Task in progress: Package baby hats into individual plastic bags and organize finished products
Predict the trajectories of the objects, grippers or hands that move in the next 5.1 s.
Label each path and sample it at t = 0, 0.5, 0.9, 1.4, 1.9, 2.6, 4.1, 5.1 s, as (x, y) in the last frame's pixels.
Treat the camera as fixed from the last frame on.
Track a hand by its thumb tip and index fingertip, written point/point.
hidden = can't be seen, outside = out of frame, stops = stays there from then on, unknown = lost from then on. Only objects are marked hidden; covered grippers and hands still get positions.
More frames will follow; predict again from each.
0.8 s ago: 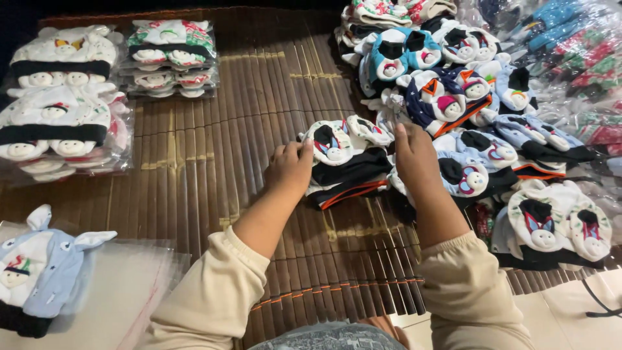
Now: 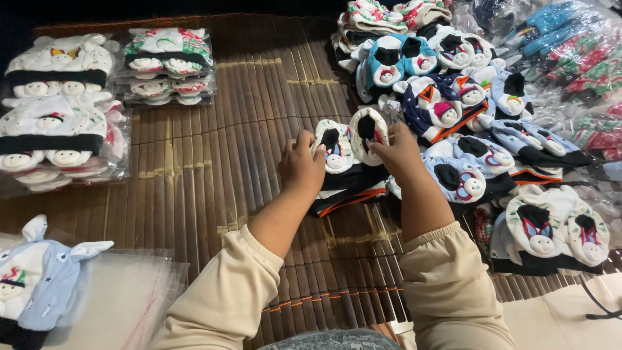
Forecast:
white eared baby hat with black brim: (352, 162) (355, 162) (286, 153) (252, 208) (252, 208) (255, 212) stops
white baby bootie with bunny face: (333, 148) (341, 136) (263, 150) (232, 209) (233, 210) hidden (231, 212) (198, 226)
white baby bootie with bunny face: (368, 135) (375, 139) (316, 133) (275, 198) (273, 201) (281, 195) (287, 201) (315, 207)
stack of white hats and booties with orange trim: (350, 193) (350, 193) (350, 193) (350, 193) (350, 193) (345, 170) (357, 167) (357, 167)
left hand: (323, 148)/(312, 143) (330, 134)/(322, 129) (244, 148)/(233, 138) (223, 211)/(216, 194) (251, 218)/(243, 193) (250, 218)/(242, 193) (231, 231)/(230, 205) (179, 253)/(196, 228)
right hand: (371, 145)/(385, 136) (371, 142)/(383, 133) (313, 142)/(329, 124) (277, 209)/(279, 182) (259, 226)/(261, 199) (308, 194)/(307, 178) (296, 229)/(284, 202) (320, 233)/(308, 213)

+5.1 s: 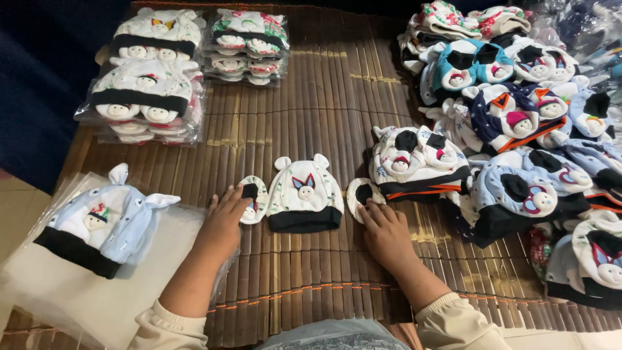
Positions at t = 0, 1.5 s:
left hand: (231, 221)/(249, 201) (299, 224)/(310, 191)
right hand: (367, 225)/(358, 203) (356, 234)/(352, 198)

